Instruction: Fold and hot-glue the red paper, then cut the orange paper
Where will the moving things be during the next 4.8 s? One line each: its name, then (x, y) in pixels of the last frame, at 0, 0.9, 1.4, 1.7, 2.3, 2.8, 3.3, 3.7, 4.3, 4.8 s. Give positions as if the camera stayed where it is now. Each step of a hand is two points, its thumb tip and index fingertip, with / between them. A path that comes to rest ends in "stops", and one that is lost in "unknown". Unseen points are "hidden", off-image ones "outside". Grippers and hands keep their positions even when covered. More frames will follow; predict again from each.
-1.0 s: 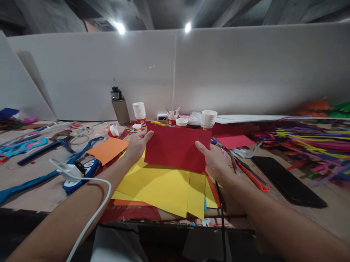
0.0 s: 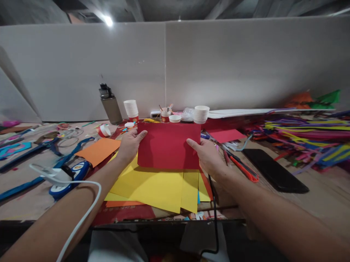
red paper: (168, 146) (170, 146) (171, 145) (170, 146) (162, 153) (158, 153) (148, 159) (151, 169) (155, 166) (156, 169)
left hand: (147, 131)/(148, 130) (146, 130)/(149, 134) (149, 132)/(151, 132) (150, 132)/(151, 133) (149, 135)/(148, 139) (147, 137)/(144, 139) (144, 141)/(141, 143) (152, 149)/(149, 150) (154, 144)/(154, 141) (155, 149)/(157, 151)

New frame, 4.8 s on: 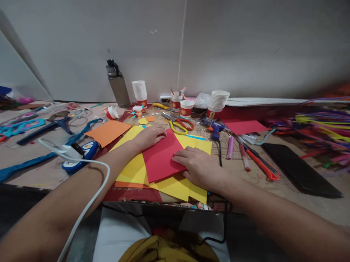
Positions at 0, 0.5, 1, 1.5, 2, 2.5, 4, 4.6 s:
left hand: (164, 135)/(166, 137) (170, 153)/(170, 139) (168, 148)/(168, 140) (163, 154)/(162, 151) (161, 154)/(161, 152) (160, 153)/(162, 151) (158, 149)/(159, 143) (159, 150)/(162, 147)
right hand: (182, 169)/(173, 163) (182, 167)/(174, 163) (178, 163)/(174, 161) (180, 167)/(174, 166) (179, 168)/(175, 166) (181, 166)/(180, 167) (182, 130)/(182, 135) (210, 132)/(218, 128)

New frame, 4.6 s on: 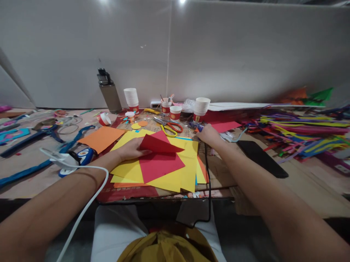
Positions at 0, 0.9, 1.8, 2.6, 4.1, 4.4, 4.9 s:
blue hot glue gun: (199, 128) (206, 119) (185, 131) (173, 143) (173, 143) (161, 145) (152, 146)
left hand: (153, 152)/(155, 149) (153, 150)/(151, 148) (150, 143)/(149, 143) (150, 142)/(150, 141) (148, 140)/(149, 145) (145, 135)/(150, 145) (143, 133)/(148, 145)
right hand: (196, 133)/(203, 129) (201, 128)/(204, 124) (186, 140)/(185, 139) (173, 150)/(174, 146) (173, 150)/(176, 150) (162, 152)/(163, 150) (153, 153)/(153, 149)

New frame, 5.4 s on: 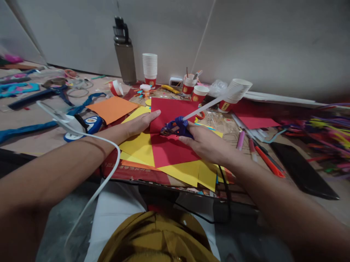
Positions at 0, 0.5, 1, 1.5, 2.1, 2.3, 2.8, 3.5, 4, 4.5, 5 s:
blue hot glue gun: (178, 127) (189, 127) (210, 126) (211, 126) (210, 129) (210, 128) (212, 128) (212, 128) (212, 128) (214, 135) (252, 124)
left hand: (163, 110)/(167, 121) (163, 111)/(169, 121) (163, 111)/(169, 121) (163, 111)/(169, 120) (163, 111)/(169, 121) (163, 111)/(169, 120) (164, 111)/(169, 120) (163, 112)/(169, 120) (163, 111)/(169, 121) (163, 116)/(167, 130) (169, 139)/(171, 139)
right hand: (177, 137)/(177, 132) (187, 135)/(189, 135) (209, 134)/(213, 137) (211, 135)/(212, 136) (210, 137)/(210, 137) (209, 136)/(208, 134) (210, 136)/(210, 136) (210, 136)/(211, 138) (211, 137)/(212, 138) (213, 144)/(214, 149) (246, 128)/(247, 133)

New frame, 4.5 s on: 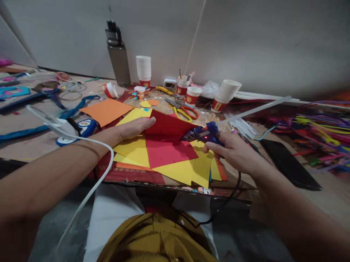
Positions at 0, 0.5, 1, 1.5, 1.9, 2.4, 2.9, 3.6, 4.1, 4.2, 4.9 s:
red paper: (170, 140) (169, 140) (168, 140) (168, 140) (168, 140) (168, 140) (168, 141) (176, 136) stops
blue hot glue gun: (206, 134) (242, 123) (227, 115) (219, 113) (225, 117) stops
stack of yellow and colored paper sheets: (165, 147) (165, 147) (165, 147) (165, 147) (165, 147) (165, 147) (166, 146) (173, 140) stops
left hand: (157, 117)/(161, 131) (163, 140)/(166, 139) (161, 148)/(165, 140) (161, 148)/(169, 137) (163, 150)/(172, 130) (157, 117)/(155, 110) (152, 119)/(145, 112) (156, 123)/(147, 115) (167, 113)/(166, 113) (166, 111)/(166, 112) (164, 111)/(158, 116)
right hand: (205, 143)/(207, 148) (235, 127)/(237, 131) (220, 110)/(218, 113) (211, 114)/(215, 116) (167, 151)/(169, 130) (197, 130)/(199, 118) (193, 136)/(199, 129) (196, 127)/(193, 124) (196, 126)/(193, 124) (195, 126)/(193, 124) (194, 129)/(192, 125)

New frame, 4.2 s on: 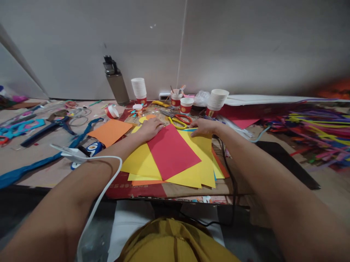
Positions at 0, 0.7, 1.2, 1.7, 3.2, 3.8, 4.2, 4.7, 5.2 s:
red paper: (172, 151) (172, 151) (172, 151) (172, 151) (169, 174) (170, 157) (170, 152) (175, 154) (174, 155)
left hand: (164, 125)/(164, 125) (161, 125)/(157, 129) (165, 134)/(164, 127) (164, 134)/(158, 128) (174, 147)/(176, 136) (167, 130)/(167, 126) (169, 136)/(166, 138) (176, 152)/(177, 136) unknown
right hand: (192, 135)/(190, 133) (191, 138)/(189, 134) (168, 157)/(168, 139) (174, 147)/(176, 136) (178, 150)/(181, 136) (187, 143)/(187, 144) (187, 140)/(187, 140) (188, 136)/(192, 123) (170, 158)/(173, 138)

